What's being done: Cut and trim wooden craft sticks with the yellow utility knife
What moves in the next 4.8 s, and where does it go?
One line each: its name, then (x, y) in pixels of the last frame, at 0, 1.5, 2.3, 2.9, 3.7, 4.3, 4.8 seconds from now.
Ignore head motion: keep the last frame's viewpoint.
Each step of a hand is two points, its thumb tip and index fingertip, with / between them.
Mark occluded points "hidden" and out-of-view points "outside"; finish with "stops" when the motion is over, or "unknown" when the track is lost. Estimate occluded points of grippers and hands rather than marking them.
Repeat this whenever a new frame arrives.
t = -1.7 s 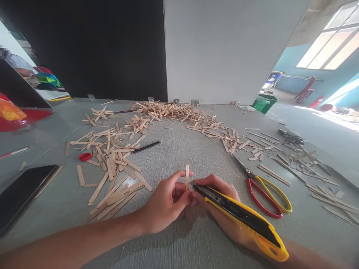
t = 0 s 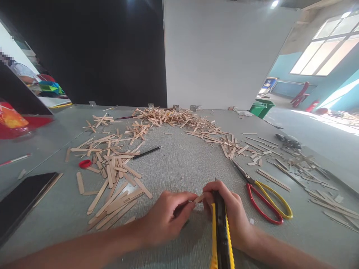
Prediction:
yellow and black utility knife: (221, 232) (225, 233) (216, 238) (244, 233) (240, 216) (231, 226) (230, 226)
wooden craft stick: (198, 200) (194, 197) (190, 192) (182, 180) (184, 184) stops
left hand: (199, 203)/(202, 210) (178, 197)/(190, 191) (197, 185)/(193, 185) (189, 177)/(181, 183) (195, 193)/(190, 188) stops
right hand: (203, 200)/(205, 199) (196, 197)/(200, 204) (199, 202)/(199, 197) (205, 189)/(208, 196) (200, 198)/(196, 189) (199, 205)/(197, 201) (200, 206)/(197, 199)

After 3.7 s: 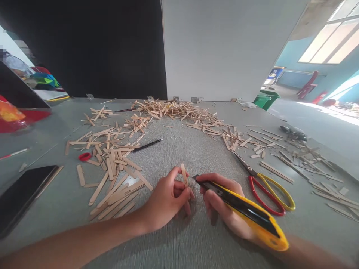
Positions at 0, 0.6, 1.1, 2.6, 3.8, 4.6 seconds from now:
yellow and black utility knife: (242, 208) (233, 218) (231, 219) (228, 204) (231, 191) (229, 204)
right hand: (200, 190)/(196, 181) (199, 197)/(198, 193) (201, 198)/(197, 192) (196, 191)/(197, 190) (201, 182)/(194, 178) (198, 191)/(193, 186)

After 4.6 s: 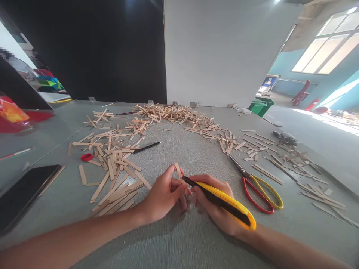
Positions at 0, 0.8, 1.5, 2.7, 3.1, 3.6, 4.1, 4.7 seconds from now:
yellow and black utility knife: (221, 200) (222, 176) (236, 186) (232, 200) (229, 205) (226, 210) (229, 206) (203, 182)
wooden craft stick: (179, 173) (183, 175) (191, 176) (193, 182) (191, 184) (188, 187) (192, 184) (186, 159)
left hand: (194, 181)/(184, 179) (194, 183)/(187, 182) (192, 182)/(195, 186) (186, 183)/(189, 184) (183, 183)/(185, 189) (180, 189)/(182, 196) (193, 180)/(191, 190) (186, 170)/(187, 179)
right hand: (194, 189)/(189, 184) (203, 171)/(195, 175) (212, 170)/(205, 167) (202, 177)/(198, 176) (198, 182)/(195, 179) (195, 188)/(191, 185) (202, 179)/(197, 172) (257, 184)/(247, 186)

